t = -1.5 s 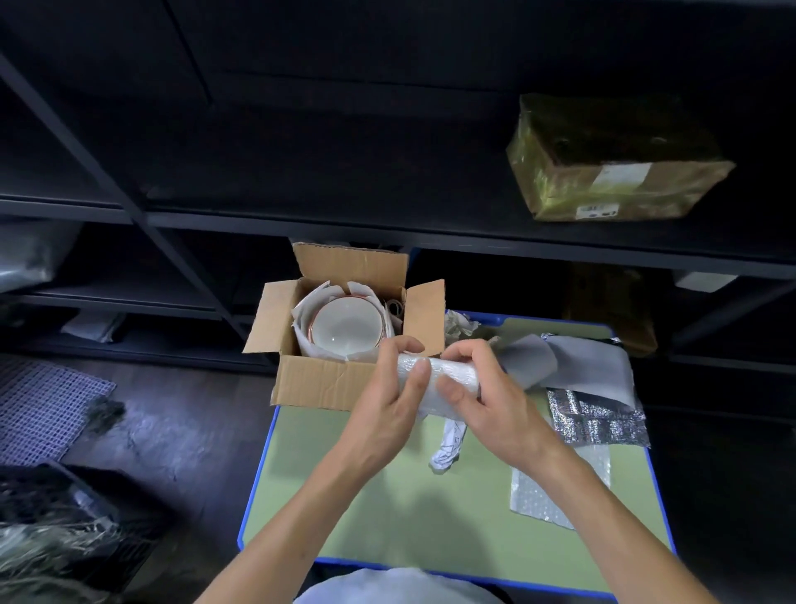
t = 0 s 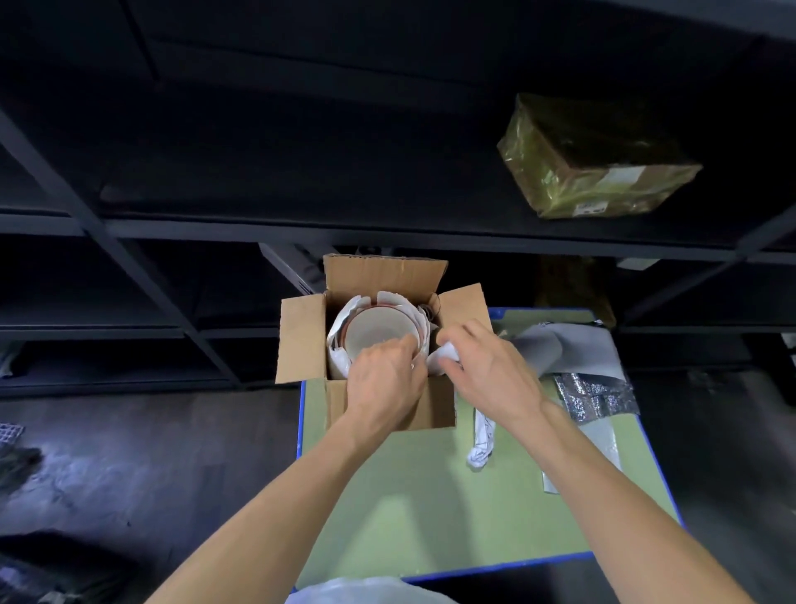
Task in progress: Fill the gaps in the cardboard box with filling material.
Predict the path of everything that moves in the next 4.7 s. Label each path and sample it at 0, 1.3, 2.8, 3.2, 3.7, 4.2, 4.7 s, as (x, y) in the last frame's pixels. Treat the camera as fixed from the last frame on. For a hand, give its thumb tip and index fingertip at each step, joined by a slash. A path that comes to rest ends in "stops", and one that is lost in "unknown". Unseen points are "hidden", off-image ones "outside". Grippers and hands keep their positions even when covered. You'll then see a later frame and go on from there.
small foil-backed foam sheet: (443, 357) (429, 367) (442, 369) stops
small foil-backed foam sheet: (535, 349) (535, 349) (535, 349) (525, 361) (574, 402) (574, 423) (583, 425)
left hand: (416, 355)/(402, 368) (406, 360)/(399, 373) (528, 409)/(527, 394) (516, 409)/(514, 389) (569, 399)/(560, 376) (568, 398)/(554, 399) (578, 393)/(567, 399)
right hand: (446, 358)/(445, 343) (426, 387)/(430, 381) (561, 388)/(560, 343) (552, 369)/(531, 333) (578, 392)/(577, 389) (580, 413)/(564, 385) (585, 408)/(577, 396)

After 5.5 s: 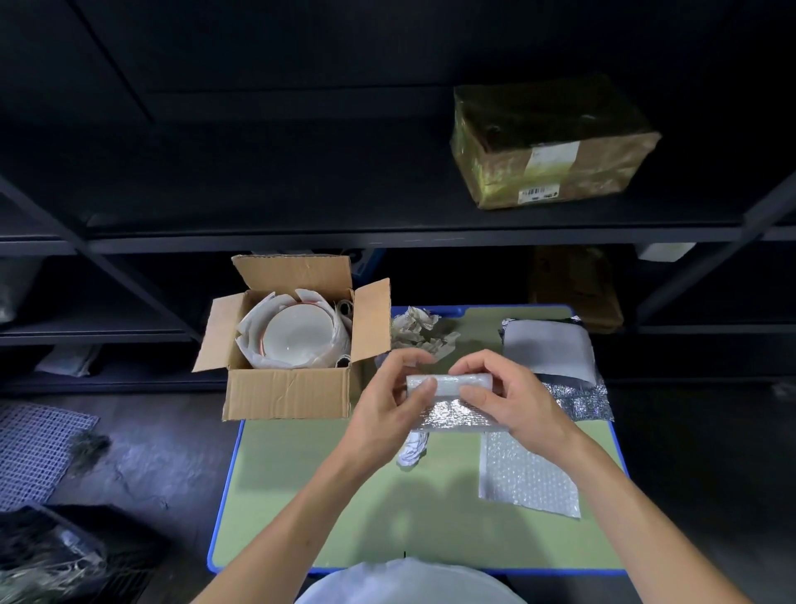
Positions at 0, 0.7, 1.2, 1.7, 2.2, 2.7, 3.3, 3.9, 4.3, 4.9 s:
small foil-backed foam sheet: (450, 400) (441, 389) (410, 379) (367, 372) (358, 312) (326, 328) (342, 337) stops
left hand: (434, 382)/(435, 365) (425, 385)/(426, 375) (396, 383)/(390, 371) (355, 383)/(345, 369) (325, 337)/(318, 323) (326, 334)/(320, 337) (320, 339)/(310, 345) stops
right hand: (459, 389)/(454, 376) (452, 385)/(445, 370) (416, 383)/(412, 359) (366, 383)/(362, 365) (367, 314)/(345, 302) (330, 344)/(335, 337) (346, 344)/(353, 345) (343, 343)/(338, 340) (339, 338)/(343, 345) (342, 338)/(350, 343)

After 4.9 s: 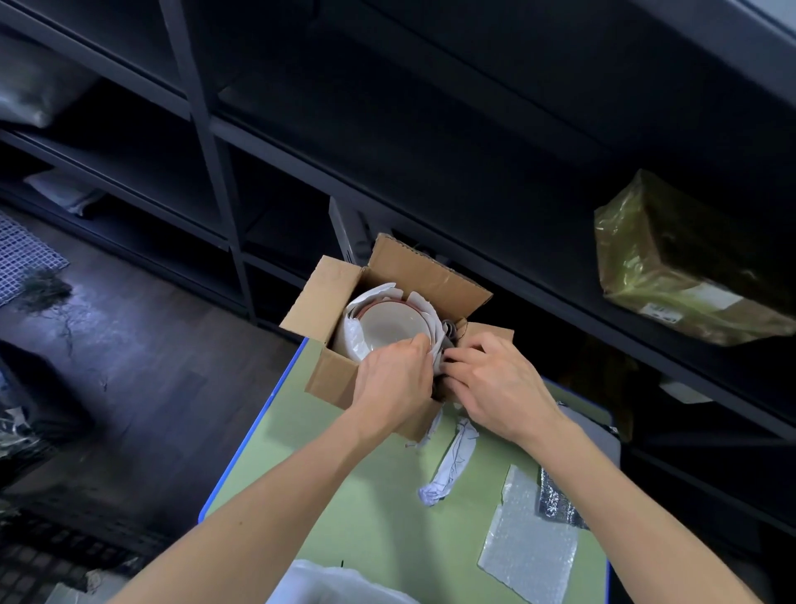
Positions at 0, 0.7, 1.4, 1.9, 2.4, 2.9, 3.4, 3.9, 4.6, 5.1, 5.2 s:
curved white foam sheet: (595, 435) (595, 435) (595, 435) (595, 435) (591, 444) (567, 481) (533, 456) (519, 472) (555, 488) (584, 516) (584, 516)
large foil-backed foam sheet: hidden hidden hidden hidden hidden hidden hidden hidden (578, 441) (530, 467) (534, 469)
large foil-backed foam sheet: (557, 501) (557, 501) (557, 501) (557, 501) (557, 501) (557, 501) (557, 501) (594, 470) (582, 433) (540, 415) (545, 416)
left hand: (423, 353)/(415, 362) (436, 358)/(415, 372) (524, 473)/(522, 471) (509, 497)/(514, 482) (497, 465)/(504, 454) (532, 513)/(537, 446) (457, 455)/(506, 433) (472, 490)/(488, 451) (502, 482)/(507, 445) stops
right hand: (451, 373)/(448, 376) (460, 406)/(451, 378) (532, 512)/(530, 481) (599, 516)/(605, 479) (583, 485)/(585, 445) (564, 509)/(556, 463) (555, 485)/(576, 458) (564, 484)/(577, 448) (598, 497)/(605, 454) (555, 506)/(575, 480) (561, 508)/(586, 478)

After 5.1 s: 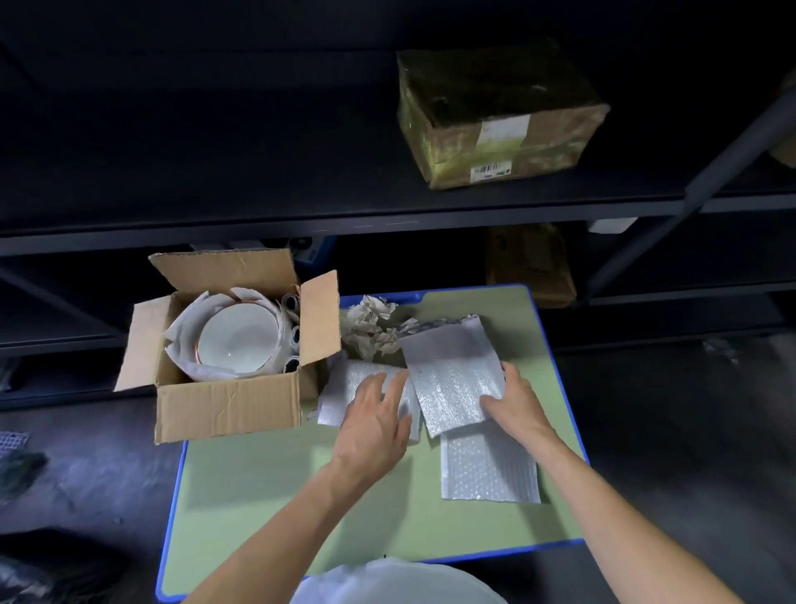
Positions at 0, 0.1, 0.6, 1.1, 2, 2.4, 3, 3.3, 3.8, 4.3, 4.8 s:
large foil-backed foam sheet: (453, 376) (456, 376) (471, 369) (462, 414) (409, 463) (361, 418) (301, 464) (249, 450) (194, 454) (185, 449) (180, 392)
large foil-backed foam sheet: (435, 326) (438, 325) (438, 345) (437, 365) stops
left hand: (406, 406)/(401, 369) (406, 405)/(401, 369) (425, 382)/(410, 336) (453, 417)/(440, 360) (362, 406)/(384, 391) (352, 433)/(342, 430) (286, 441)/(304, 399) (226, 450)/(248, 424) (161, 429)/(200, 417) (172, 468)/(201, 440) (162, 392)/(162, 408)
right hand: (485, 397)/(499, 364) (492, 396)/(506, 357) (526, 382)/(508, 360) (486, 387)/(456, 376) (441, 398)/(423, 420) (364, 430)/(366, 410) (318, 400)/(306, 413) (231, 472)/(254, 424) (208, 434)/(225, 446) (170, 464)/(195, 441) (171, 397)/(189, 389)

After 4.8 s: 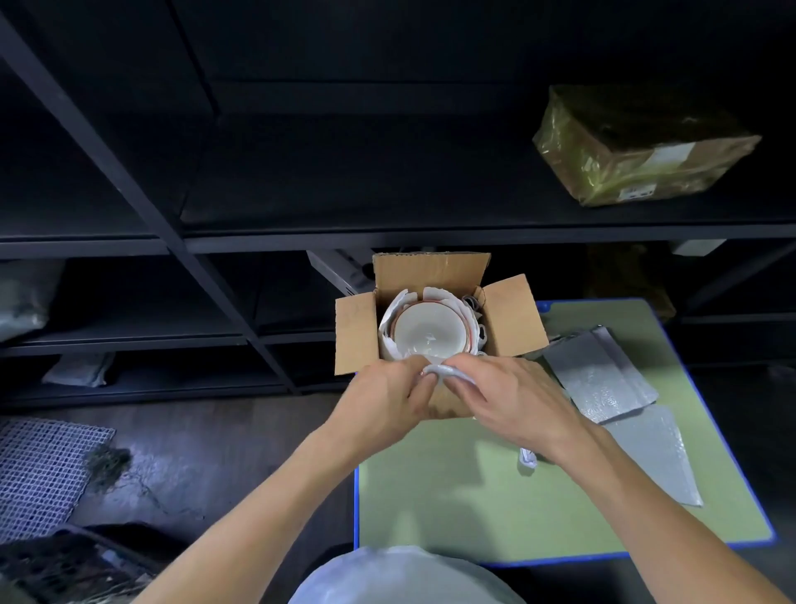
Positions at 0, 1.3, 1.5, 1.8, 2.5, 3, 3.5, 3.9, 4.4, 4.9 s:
large foil-backed foam sheet: (444, 372) (443, 353) (441, 356) (439, 354) (436, 314) (386, 295) (384, 309) (381, 316) hidden hidden
left hand: (429, 372)/(420, 387) (446, 356)/(449, 338) (433, 349)/(431, 345) (422, 341)/(429, 331) (397, 323)/(396, 308) (386, 344)/(388, 320) (387, 342)/(392, 347) (385, 342)/(394, 337) (390, 345)/(395, 338) (397, 353)/(395, 328)
right hand: (448, 375)/(448, 370) (453, 354)/(446, 345) (447, 345)/(441, 343) (423, 376)/(425, 322) (443, 322)/(427, 304) (409, 284)/(384, 285) (407, 302)/(383, 299) (397, 321)/(385, 312) (408, 323)/(386, 313) (446, 337)/(422, 322)

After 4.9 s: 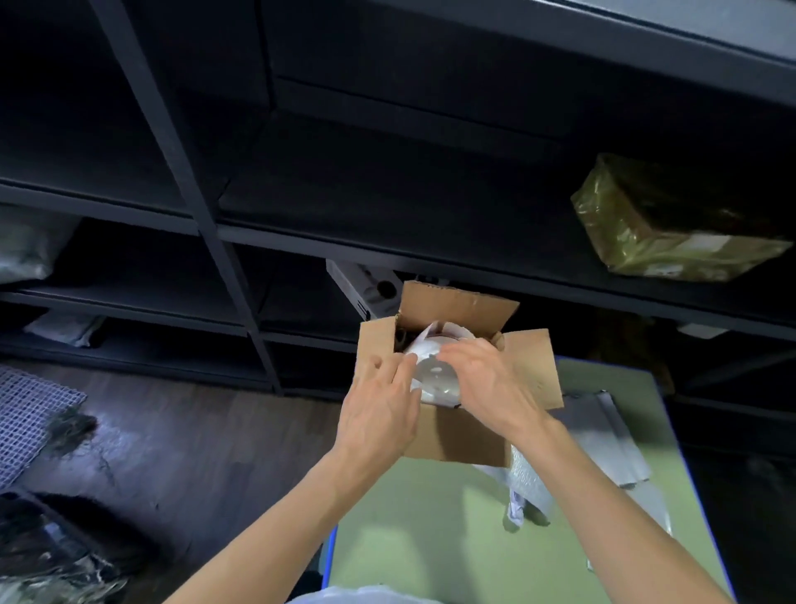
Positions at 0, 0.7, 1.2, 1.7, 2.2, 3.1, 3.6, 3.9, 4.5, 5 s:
large foil-backed foam sheet: (602, 436) (602, 436) (602, 436) (596, 432) (656, 468) (628, 491) (568, 478) (537, 455) (480, 439) (456, 445)
left hand: (413, 385)/(414, 358) (574, 485)/(579, 470) (596, 499)/(594, 470) (581, 497)/(575, 468) (674, 476)/(665, 401) (624, 475)/(602, 446) (558, 437)/(554, 429) (533, 480)/(521, 452) (457, 430)/(462, 418) (457, 469)/(439, 432)
right hand: (461, 376)/(440, 357) (603, 486)/(583, 465) (649, 496)/(651, 479) (618, 453)/(627, 445) (677, 479)/(663, 454) (633, 452)/(622, 451) (587, 438)/(573, 440) (537, 479)/(539, 445) (477, 437)/(490, 444) (469, 435)/(467, 436)

